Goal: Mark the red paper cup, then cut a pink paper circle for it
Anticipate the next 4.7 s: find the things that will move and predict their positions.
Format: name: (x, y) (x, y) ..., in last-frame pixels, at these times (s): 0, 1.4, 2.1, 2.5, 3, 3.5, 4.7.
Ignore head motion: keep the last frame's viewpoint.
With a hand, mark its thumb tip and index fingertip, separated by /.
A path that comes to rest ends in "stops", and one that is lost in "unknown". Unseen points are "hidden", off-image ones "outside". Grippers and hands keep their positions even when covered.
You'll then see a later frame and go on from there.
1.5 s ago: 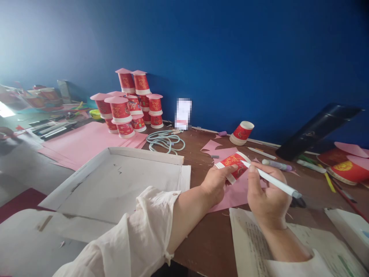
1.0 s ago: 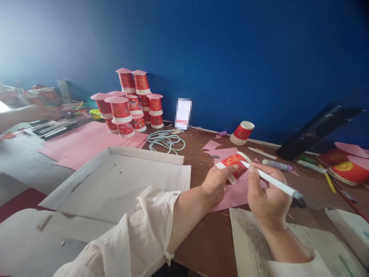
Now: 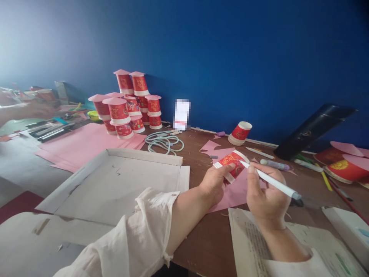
red paper cup: (232, 165) hidden (226, 152) stops
white marker pen: (270, 180) (253, 161) stops
right hand: (250, 168)/(250, 164) (242, 154)/(243, 150) stops

